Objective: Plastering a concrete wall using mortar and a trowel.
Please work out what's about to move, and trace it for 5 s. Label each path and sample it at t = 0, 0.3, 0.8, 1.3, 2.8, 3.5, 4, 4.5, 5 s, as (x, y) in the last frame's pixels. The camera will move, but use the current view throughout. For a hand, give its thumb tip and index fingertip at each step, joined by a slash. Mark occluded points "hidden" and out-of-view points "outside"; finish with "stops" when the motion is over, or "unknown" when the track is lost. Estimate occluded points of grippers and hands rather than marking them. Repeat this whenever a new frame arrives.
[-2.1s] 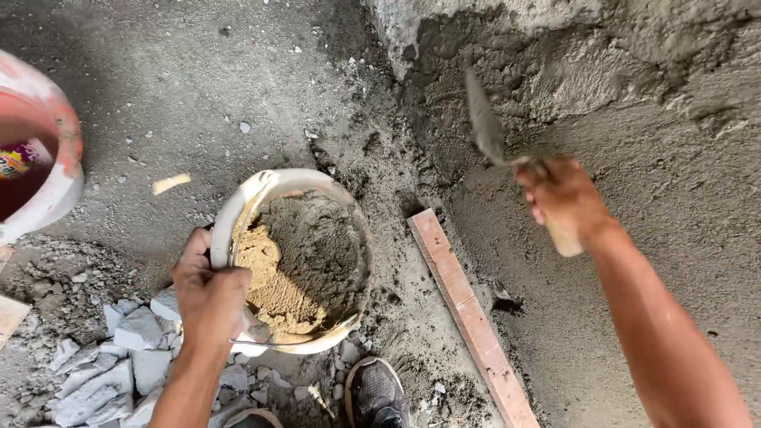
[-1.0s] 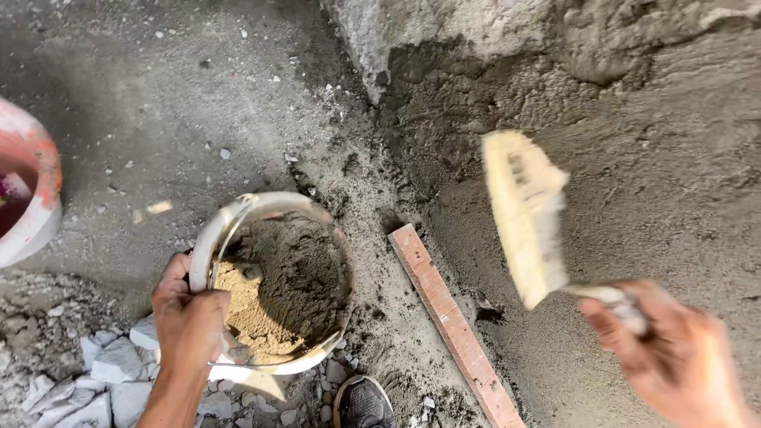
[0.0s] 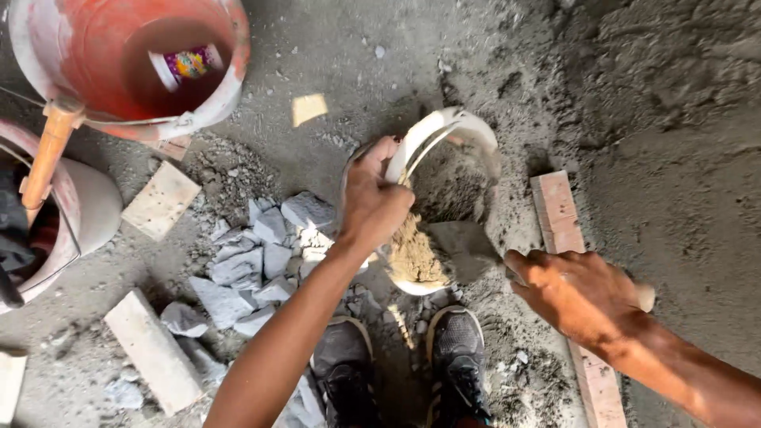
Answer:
trowel with wooden handle: (473, 252) (452, 238) (507, 170) outside outside (441, 225) (441, 215) (453, 235) (449, 220)
small white mortar bucket: (435, 200) (436, 192) (409, 191) (415, 189) (441, 190) (435, 184) (432, 191) (431, 188) (417, 183)
left hand: (402, 196)/(412, 171) (392, 196)/(404, 169) (345, 185)/(342, 161) (356, 185)/(354, 165) (391, 174)/(394, 151) (391, 182)/(400, 145) (388, 187)/(396, 163) (399, 186)/(407, 159) (359, 179)/(359, 152)
right hand: (536, 274)/(523, 265) (487, 273)/(491, 263) (593, 237)/(580, 238) outside outside (510, 252)/(508, 251) (611, 241)/(603, 235) (522, 270)/(518, 258) (502, 252)/(507, 240)

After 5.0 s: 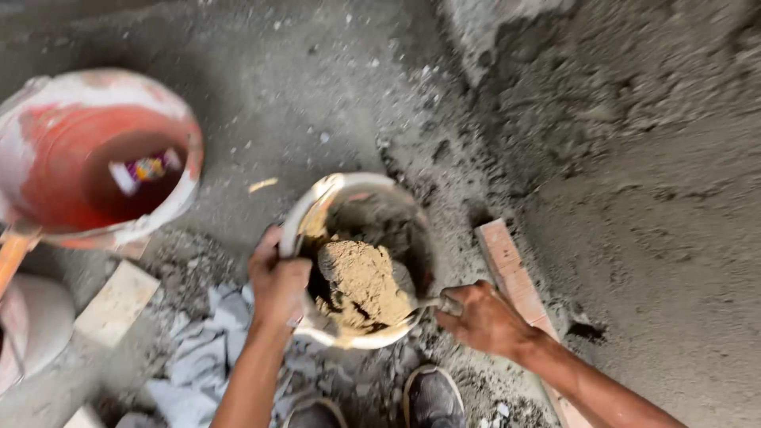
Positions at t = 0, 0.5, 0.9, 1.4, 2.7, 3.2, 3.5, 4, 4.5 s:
trowel with wooden handle: (392, 288) (474, 106) (563, 144) (396, 292) (435, 234) (388, 287) (372, 248) (644, 44) outside
small white mortar bucket: (357, 259) (351, 268) (352, 272) (384, 259) (376, 270) (360, 269) (337, 269) (337, 263) (355, 261)
left hand: (304, 264)/(300, 241) (288, 274)/(287, 250) (302, 268)/(305, 243) (345, 255)/(349, 228) (344, 259)/(340, 226) (315, 269)/(316, 242) (272, 267)/(274, 243) (280, 266)/(283, 240) (306, 252)/(312, 226)
right hand: (443, 310)/(447, 298) (511, 158)/(509, 167) (600, 226)/(605, 226) (433, 297)/(431, 303) (490, 284)/(484, 261) (436, 313)/(436, 301) (450, 263)/(446, 259) (634, 81)/(622, 69) (576, 32)/(563, 39)

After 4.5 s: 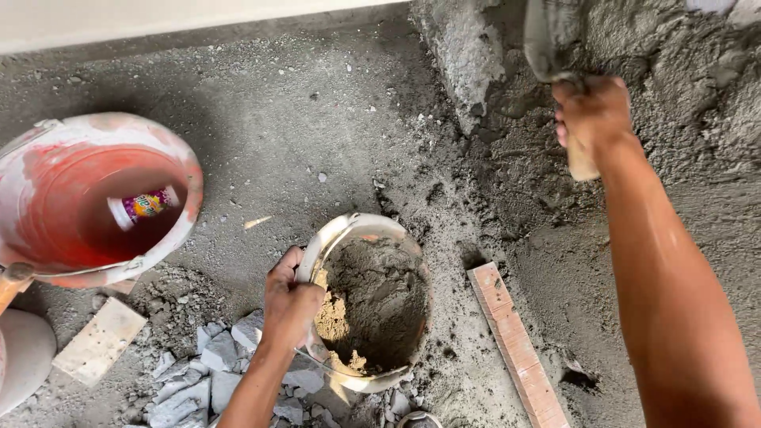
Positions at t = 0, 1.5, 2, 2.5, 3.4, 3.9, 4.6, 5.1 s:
trowel with wooden handle: (549, 53) (440, 285) (390, 333) (365, 264) (441, 277) (390, 349) (533, 144) (416, 296)
small white mortar bucket: (363, 302) (384, 306) (385, 296) (338, 314) (367, 312) (377, 305) (334, 310) (379, 311)
left hand: (316, 295)/(321, 269) (348, 285)/(357, 263) (350, 297)/(347, 252) (271, 313)/(275, 289) (329, 302)/(333, 270) (346, 316)/(348, 271) (269, 317)/(267, 296) (353, 308)/(349, 262)
right hand: (561, 89)/(550, 93) (497, 333)/(483, 307) (436, 339)/(435, 344) (429, 290)/(427, 286) (492, 319)/(486, 297) (450, 368)/(439, 345) (548, 191)/(540, 205) (469, 325)/(470, 314)

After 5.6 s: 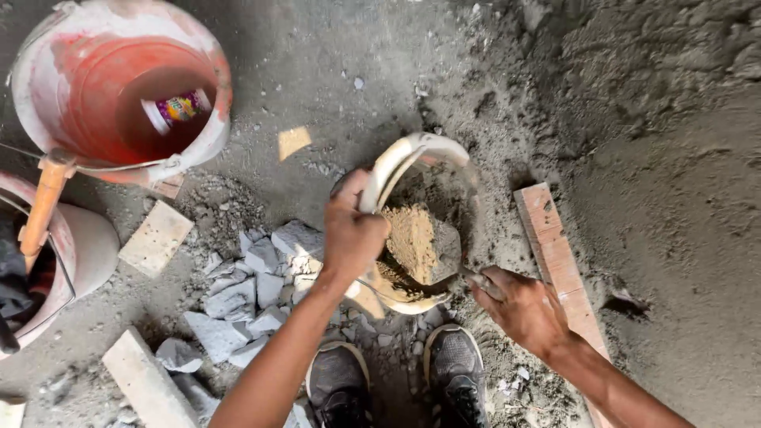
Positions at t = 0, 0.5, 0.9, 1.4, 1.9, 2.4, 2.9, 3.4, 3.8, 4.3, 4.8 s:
trowel with wooden handle: (438, 252) (493, 302) outside outside outside outside (490, 213) (457, 256) (442, 256) (471, 257) (450, 248)
small white mortar bucket: (416, 222) (380, 185) (371, 197) (413, 210) (406, 212) (413, 211) (428, 227) (415, 224) (411, 226) (407, 227) (419, 217)
left hand: (373, 220)/(386, 189) (323, 185)/(320, 166) (319, 195)/(318, 172) (370, 202)/(379, 175) (364, 201)/(373, 174) (377, 191)/(387, 168) (417, 212)/(434, 176) (389, 237)/(409, 189) (379, 234)/(391, 194) (388, 234)/(403, 192) (373, 212)/(379, 183)
right hand: (488, 290)/(476, 272) (617, 356)/(617, 348) outside outside outside outside (519, 264)/(529, 265) (526, 255)/(506, 252) (484, 288)/(482, 271) (553, 280)/(530, 275) (490, 296)/(498, 269)

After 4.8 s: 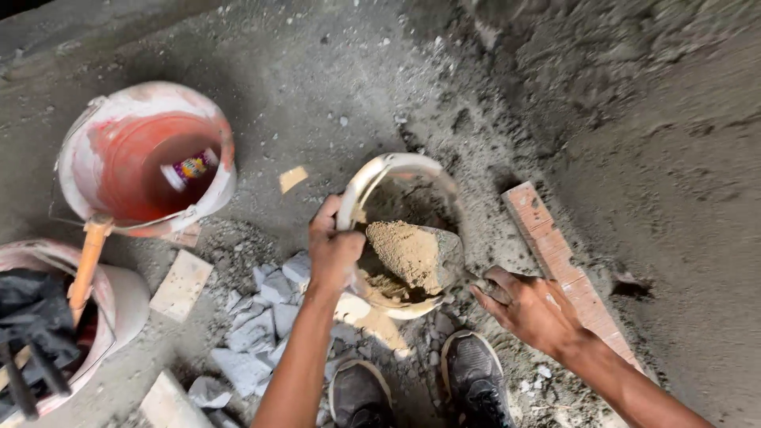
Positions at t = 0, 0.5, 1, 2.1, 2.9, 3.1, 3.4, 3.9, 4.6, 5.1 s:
trowel with wooden handle: (438, 259) (676, 219) outside (435, 255) (415, 284) (446, 252) (475, 269) outside (422, 285) (428, 249)
small white mortar bucket: (401, 234) (391, 233) (405, 235) (394, 246) (394, 241) (391, 232) (358, 240) (377, 226) (388, 247) (391, 252)
left hand: (359, 236)/(360, 209) (350, 228)/(355, 204) (370, 225)/(373, 200) (374, 255)/(378, 227) (372, 248)/(378, 216) (348, 237)/(344, 211) (314, 240)/(310, 217) (327, 234)/(325, 206) (371, 263)/(373, 226) (368, 270)/(377, 235)
right hand: (481, 298)/(487, 272) (757, 253)/(707, 264) outside (485, 280)/(485, 272) (494, 272)/(486, 264) (500, 295)/(509, 278) (579, 306)/(615, 310) outside (478, 300)/(465, 289) (471, 272)/(451, 249)

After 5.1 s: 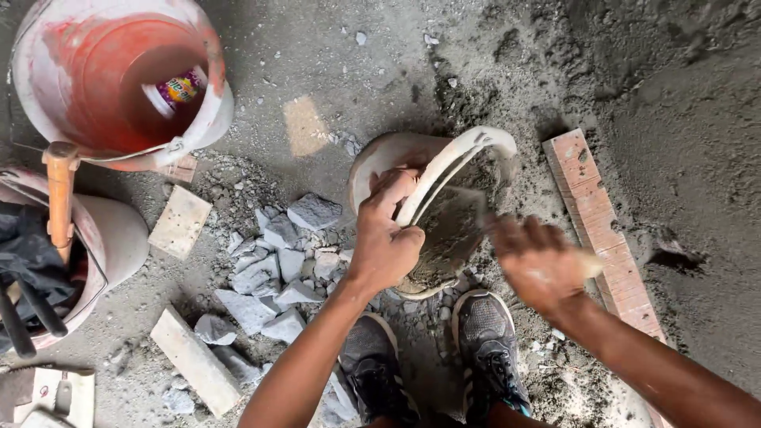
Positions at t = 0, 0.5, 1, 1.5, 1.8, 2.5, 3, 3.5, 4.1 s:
trowel with wooden handle: (473, 204) (493, 238) (453, 250) (580, 213) outside outside outside outside hidden
small white mortar bucket: (438, 208) (441, 214) (443, 207) (415, 194) (416, 192) (433, 200) (440, 198) (432, 192) (447, 200)
left hand: (407, 226)/(422, 186) (416, 234)/(432, 206) (418, 220)/(430, 183) (367, 193)/(370, 166) (369, 186)/(368, 166) (388, 192)/(395, 163) (390, 189)/(395, 167) (379, 187)/(384, 159) (396, 185)/(400, 157)
right hand: (521, 236)/(502, 208) (594, 278)/(551, 261) (539, 264)/(514, 265) (663, 290)/(696, 282) outside outside outside outside outside

